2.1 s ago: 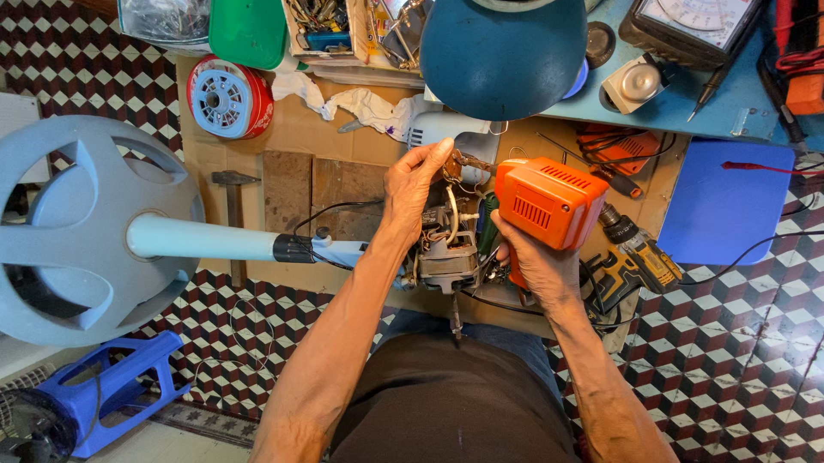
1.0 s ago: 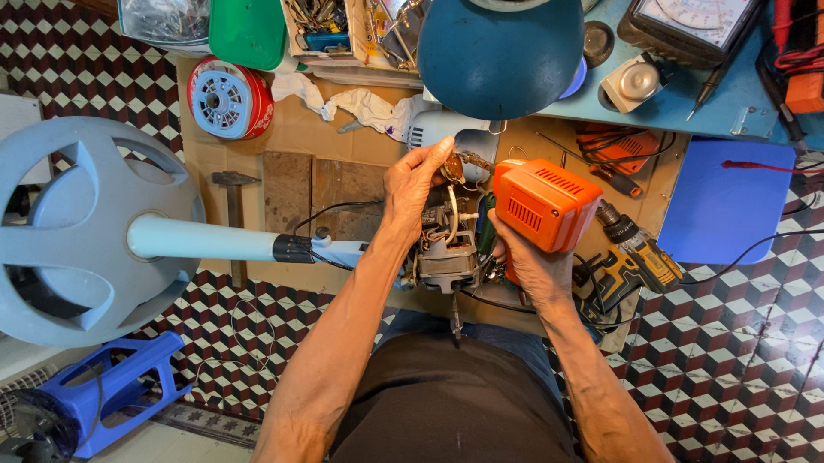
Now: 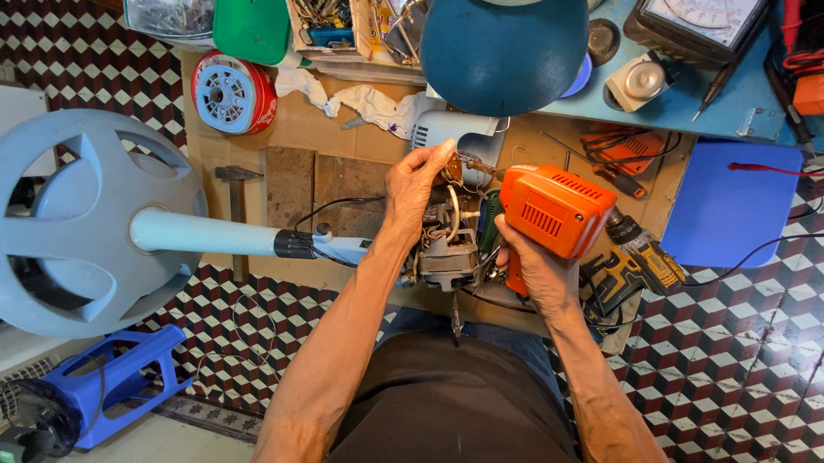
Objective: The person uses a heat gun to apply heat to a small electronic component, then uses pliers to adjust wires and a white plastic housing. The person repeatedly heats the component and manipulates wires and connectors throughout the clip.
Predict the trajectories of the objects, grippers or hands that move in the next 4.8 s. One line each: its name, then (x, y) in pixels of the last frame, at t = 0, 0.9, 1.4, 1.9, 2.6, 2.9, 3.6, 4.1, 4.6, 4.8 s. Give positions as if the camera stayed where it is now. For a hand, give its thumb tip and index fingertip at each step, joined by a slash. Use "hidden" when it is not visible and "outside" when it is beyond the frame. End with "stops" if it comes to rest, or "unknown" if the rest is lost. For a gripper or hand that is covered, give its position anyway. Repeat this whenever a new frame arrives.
orange soldering gun: (554, 215) (545, 216) (549, 215) (541, 211) (542, 210) (543, 212) (541, 214) (541, 215) (528, 219) (531, 222)
right hand: (500, 225)/(507, 217) (501, 234)/(515, 211) (497, 228)/(506, 215) (491, 221)/(500, 210) (497, 213)/(497, 205) (500, 213)/(493, 213) (496, 219)/(499, 210) (491, 221)/(498, 214) (486, 237)/(514, 207) (488, 238)/(512, 210)

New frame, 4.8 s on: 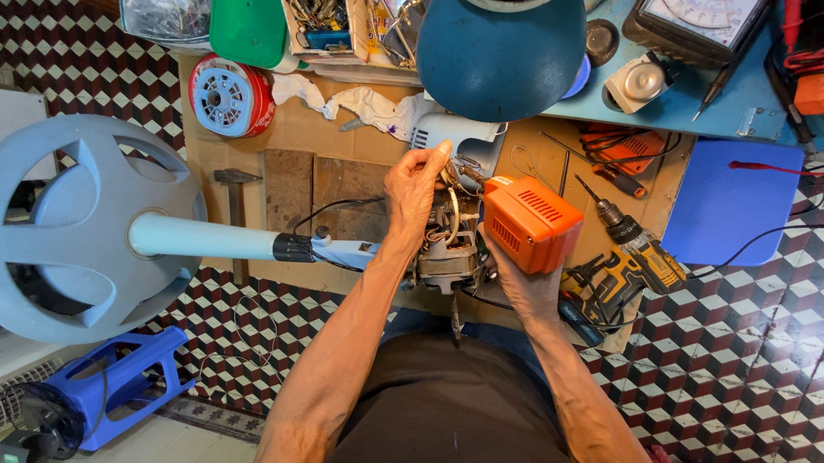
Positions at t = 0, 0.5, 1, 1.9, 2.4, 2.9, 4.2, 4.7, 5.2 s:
orange soldering gun: (530, 224) (543, 217) (545, 219) (728, 338) (733, 281) (618, 251) (613, 265) stops
orange-handled pliers: hidden hidden hidden (536, 261) (536, 261) (536, 261) (547, 245) (546, 242) (545, 301)
round brown switch with wires: (448, 172) (450, 173) (456, 172) (449, 175) (461, 164) (469, 167) (461, 165) (450, 162) (442, 163)
left hand: (446, 147)/(445, 156) (447, 147)/(448, 159) (451, 150)/(451, 161) (446, 149)/(450, 162) (458, 142)/(455, 147) (468, 145)/(464, 145) (452, 145)/(459, 146) (436, 145)/(448, 150) (421, 144)/(437, 149)
right hand: (487, 240)/(511, 212) (493, 222)/(498, 214) (503, 217)/(494, 218) (688, 316)/(715, 319) (701, 295)/(760, 314) (615, 281)/(662, 260) (526, 267)/(532, 267) (527, 262)/(534, 262) (558, 327)/(562, 321)

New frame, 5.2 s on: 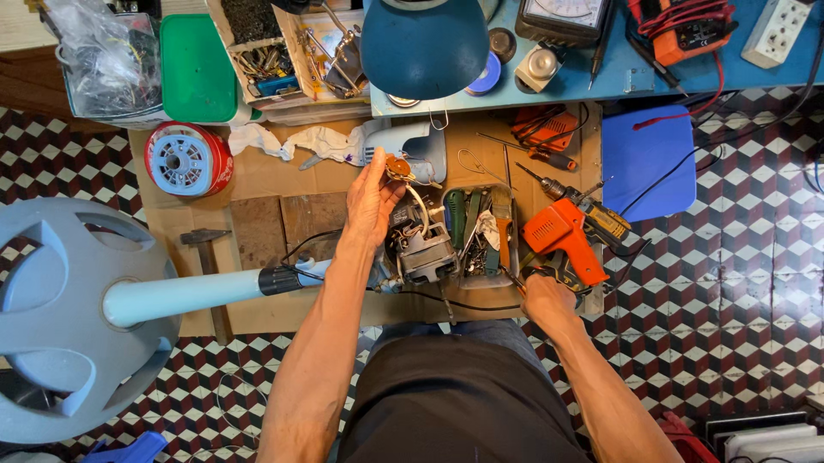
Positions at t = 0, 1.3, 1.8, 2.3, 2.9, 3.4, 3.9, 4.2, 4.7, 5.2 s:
orange-handled pliers: (515, 282) (520, 325) (511, 232) (503, 212) (467, 169) (442, 174) stops
round brown switch with wires: (398, 168) (406, 169) (414, 169) (416, 163) (410, 166) (411, 164) stops
left hand: (377, 154)/(391, 159) (387, 154)/(400, 161) (401, 157)/(407, 155) (406, 160)/(409, 149) (402, 151)/(407, 156) (395, 147)/(406, 156) (401, 150)/(411, 155) stops
right hand: (532, 302)/(534, 296) (518, 338)/(529, 349) (507, 239)/(501, 252) (525, 209)/(502, 208) (465, 179)/(455, 183) (443, 183)/(454, 175) (446, 178)/(454, 159) (441, 175)/(455, 159) (439, 179)/(457, 168) (435, 178)/(456, 172)

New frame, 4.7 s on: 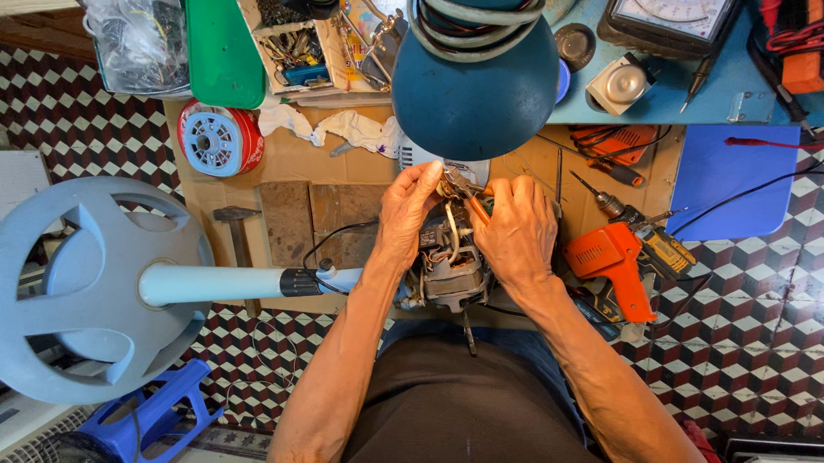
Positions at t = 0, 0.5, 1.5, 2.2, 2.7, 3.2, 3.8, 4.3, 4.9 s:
orange-handled pliers: (472, 197) (473, 198) (475, 201) (479, 202) (501, 210) (535, 295) (529, 290) stops
round brown switch with wires: (447, 184) (448, 183) (449, 184) (450, 185) (445, 180) (441, 183) (428, 188) (434, 195) (436, 202)
white plastic motor housing: (445, 165) (445, 165) (445, 165) (445, 165) (445, 165) (445, 165) (445, 165) (445, 165) (473, 173)
left hand: (434, 169)/(441, 169) (431, 167)/(444, 170) (434, 174)/(441, 168) (438, 178)/(443, 165) (427, 173)/(440, 164) (421, 177)/(434, 161) (408, 179)/(420, 165) (418, 187)/(430, 174) (422, 192)/(427, 181)
right hand: (471, 204)/(493, 195) (466, 202)/(493, 198) (468, 202)/(492, 202) (464, 209)/(477, 229) (488, 214)/(514, 239) (526, 303)/(548, 305) (528, 254)/(536, 246) (504, 170)/(501, 172) (520, 169)/(514, 175)

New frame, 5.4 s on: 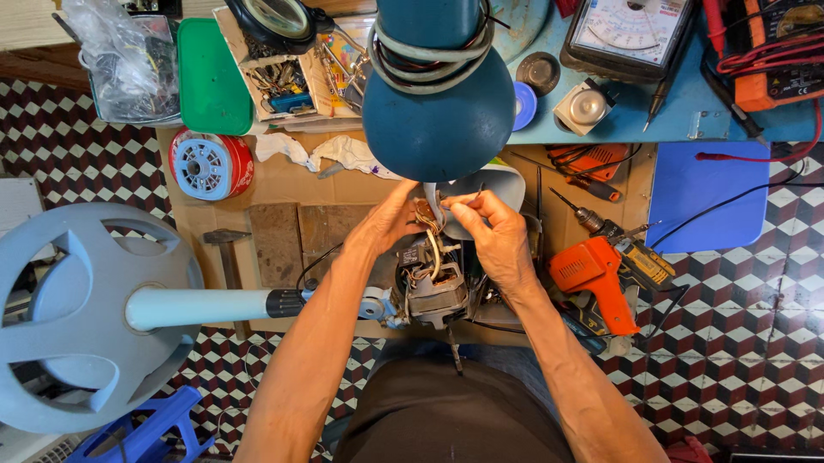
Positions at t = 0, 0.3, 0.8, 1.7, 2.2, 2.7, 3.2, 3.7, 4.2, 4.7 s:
white plastic motor housing: (482, 192) (482, 194) (461, 203) (461, 204) (467, 210) (469, 212) (470, 216) (471, 218) (467, 214) (464, 208)
left hand: (416, 170)/(432, 184) (424, 176)/(433, 176) (407, 183)/(427, 182) (417, 185)/(438, 183) stops
right hand: (458, 208)/(451, 207) (444, 227)/(441, 216) (393, 251)/(406, 199) (449, 191)/(444, 174) (449, 202)/(452, 200) (445, 196)/(448, 195) (443, 192)/(446, 192) (442, 184)/(444, 190) (444, 180)/(446, 190) (447, 179)/(448, 193)

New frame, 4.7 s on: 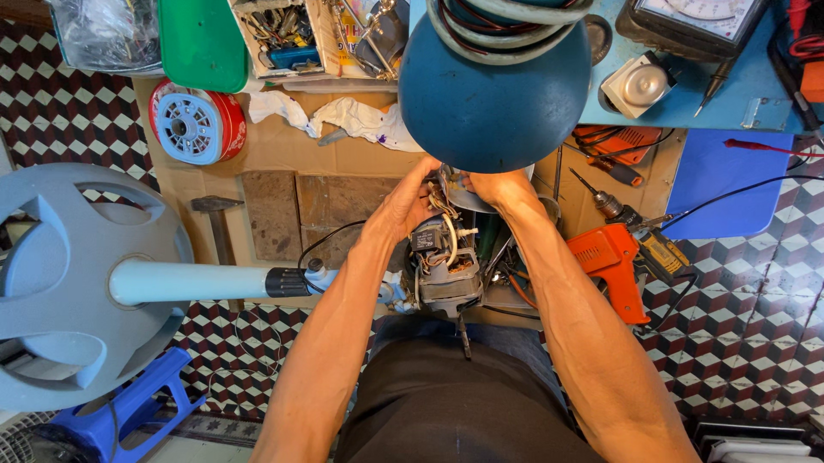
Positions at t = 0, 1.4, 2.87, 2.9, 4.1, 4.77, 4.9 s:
round brown switch with wires: (435, 192) (459, 195) (463, 192) (464, 191) (488, 193) stops
white plastic motor housing: (485, 186) (541, 174) (539, 166) (540, 167) (552, 168) stops
left hand: (437, 160)/(450, 170) (479, 150)/(486, 146) (473, 171)/(473, 162) (474, 171)/(473, 161) (472, 178)/(470, 169) (480, 165)/(468, 189) (485, 164)/(475, 188)
right hand: (465, 153)/(463, 168) (498, 210)/(506, 207) (501, 202)/(502, 199) (501, 201)/(502, 194) (516, 196)/(517, 186) stops

